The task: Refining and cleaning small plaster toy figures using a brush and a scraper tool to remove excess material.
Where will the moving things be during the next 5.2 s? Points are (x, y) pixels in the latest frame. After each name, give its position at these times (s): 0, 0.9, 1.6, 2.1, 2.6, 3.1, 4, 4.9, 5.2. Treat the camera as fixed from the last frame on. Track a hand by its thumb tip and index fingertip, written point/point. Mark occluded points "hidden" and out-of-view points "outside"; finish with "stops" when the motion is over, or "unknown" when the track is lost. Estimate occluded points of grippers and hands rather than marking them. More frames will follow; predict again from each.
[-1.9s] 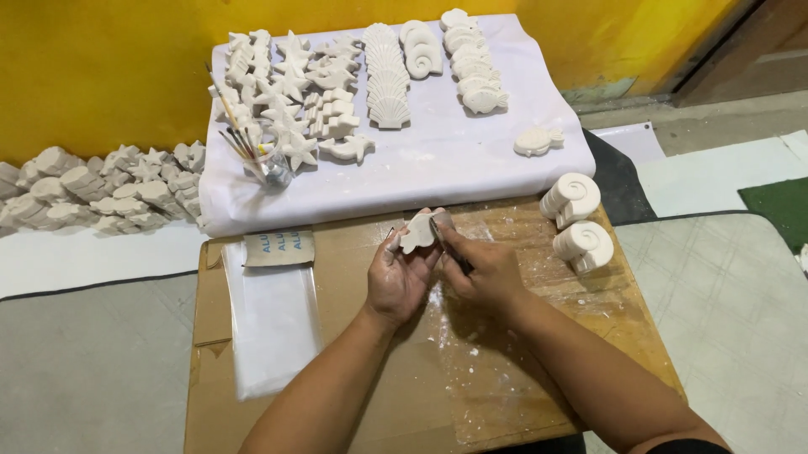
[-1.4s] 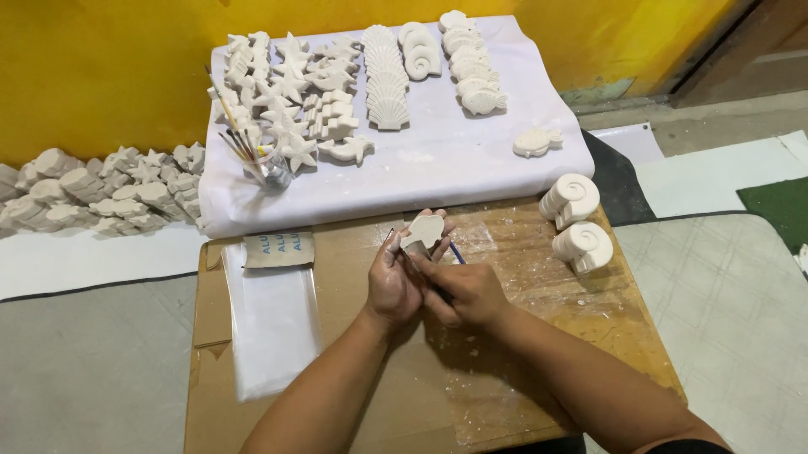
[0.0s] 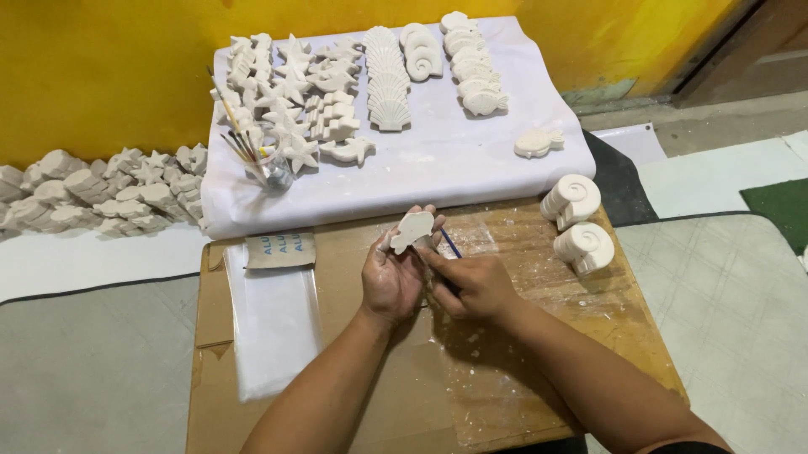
white plaster fish figure: (412, 231) (409, 230) (413, 233) (420, 237) (424, 251) stops
folded gray sandpaper strip: (431, 261) (440, 252) (440, 255) (453, 247) (449, 251) (438, 259) (445, 252) (447, 251) (431, 268)
left hand: (390, 236)/(417, 208) (388, 235)/(415, 208) (392, 236)/(422, 212) (404, 245)/(427, 215) (406, 241)/(429, 213) (382, 230)/(433, 217) (371, 231)/(432, 219) stops
right hand: (438, 281)/(423, 257) (441, 274)/(429, 249) (441, 274)/(429, 250) (449, 263)/(442, 236) (444, 267)/(439, 239) (436, 276)/(427, 252) (443, 270)/(432, 241) (440, 273)/(430, 245) (435, 280)/(421, 255)

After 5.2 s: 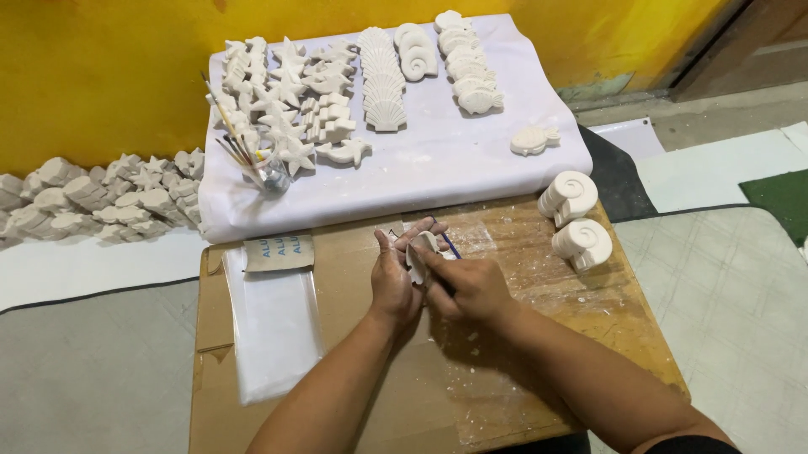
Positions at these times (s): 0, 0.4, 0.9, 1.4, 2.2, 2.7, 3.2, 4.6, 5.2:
folded gray sandpaper strip: (429, 266) (440, 256) (439, 252) (424, 271) (434, 259) (435, 256) (423, 272) (437, 256) (439, 254)

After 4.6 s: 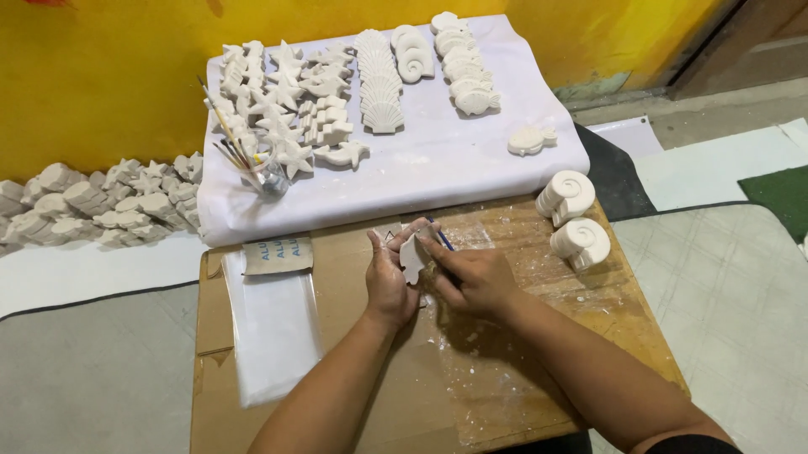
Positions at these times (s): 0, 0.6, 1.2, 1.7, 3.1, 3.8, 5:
folded gray sandpaper strip: (434, 255) (435, 252) (433, 255) (417, 278) (435, 249) (427, 260) (435, 249)
right hand: (439, 275)/(421, 245) (439, 271)/(423, 242) (437, 274)/(421, 244) (429, 293)/(409, 266) (441, 271)/(423, 247) (438, 279)/(415, 255) (443, 277)/(423, 246)

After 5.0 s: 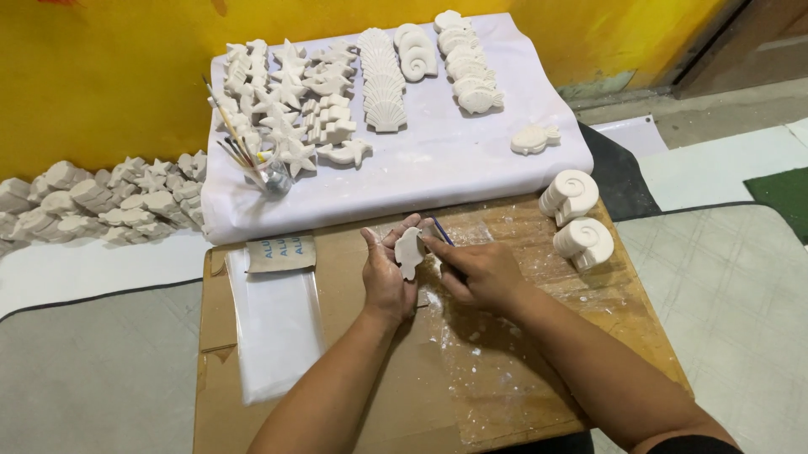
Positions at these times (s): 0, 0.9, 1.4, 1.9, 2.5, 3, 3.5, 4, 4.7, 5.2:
folded gray sandpaper strip: (437, 248) (437, 249) (418, 281) (430, 259) (429, 257) (419, 277) (425, 268) (424, 268) (428, 257) (413, 280)
right hand: (445, 276)/(425, 245) (445, 270)/(426, 244) (434, 294)/(412, 274) (442, 277)/(417, 252) (443, 276)/(420, 250) (437, 290)/(409, 269) (442, 282)/(412, 258) (440, 283)/(417, 262) (441, 275)/(421, 251) (435, 297)/(404, 273)

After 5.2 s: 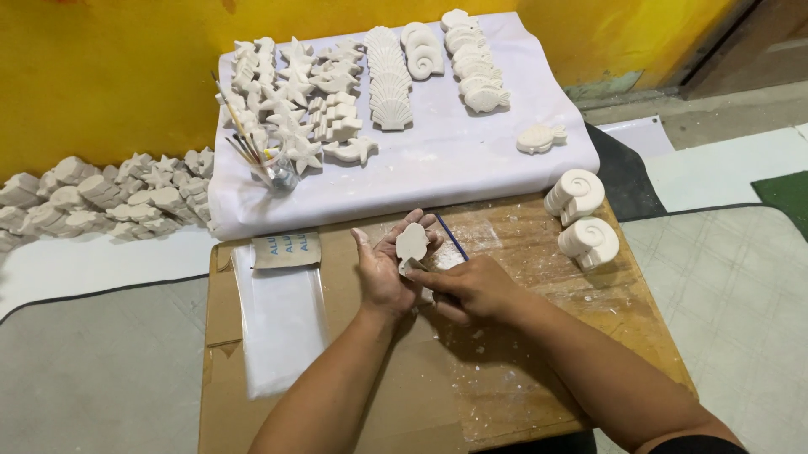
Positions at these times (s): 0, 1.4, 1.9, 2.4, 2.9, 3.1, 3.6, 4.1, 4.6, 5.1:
white plaster fish figure: (412, 246) (419, 251) (422, 249) (410, 245) (403, 238) (404, 232) (409, 233) (420, 230) (440, 244) (460, 221)
folded gray sandpaper strip: (418, 277) (434, 260) (423, 267) (465, 228) (464, 220) (468, 219) (467, 213) (470, 209) (484, 209) (484, 209)
left hand: (349, 233)/(420, 213) (359, 233)/(431, 218) (365, 228)/(434, 215) (362, 220)/(419, 210) (403, 231)/(404, 204) (413, 229)/(405, 206) (403, 220)/(406, 203) (433, 234)/(414, 206) (447, 245)/(429, 216) (429, 233)/(414, 208)
right hand: (439, 295)/(409, 271) (442, 277)/(422, 247) (438, 285)/(416, 256) (460, 238)/(457, 207) (477, 223)/(463, 220) (474, 221)/(467, 218) (475, 213)/(467, 207) (471, 226)/(479, 198) (443, 248)/(441, 220) (471, 221)/(476, 207)

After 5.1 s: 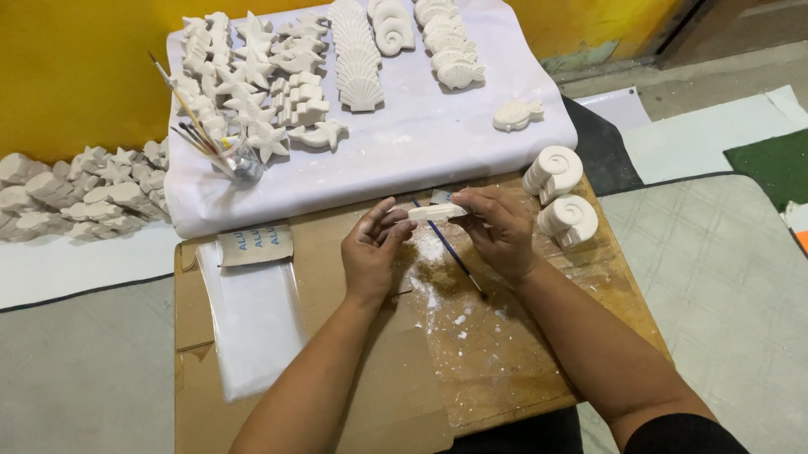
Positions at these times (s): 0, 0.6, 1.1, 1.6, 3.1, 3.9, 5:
white plaster fish figure: (437, 212) (427, 226) (419, 213) (411, 208) (411, 210) (415, 211) (405, 213)
left hand: (406, 225)/(388, 199) (419, 230)/(434, 219) (409, 220)/(418, 204) (403, 219)/(409, 200) (398, 220)/(410, 200) (400, 220)/(411, 202) (407, 225)/(393, 196)
right hand: (449, 212)/(453, 197) (437, 223)/(434, 208) (434, 235)/(431, 213) (423, 236)/(410, 220) (430, 229)/(432, 188) (432, 232)/(431, 218) (451, 203)/(457, 209)

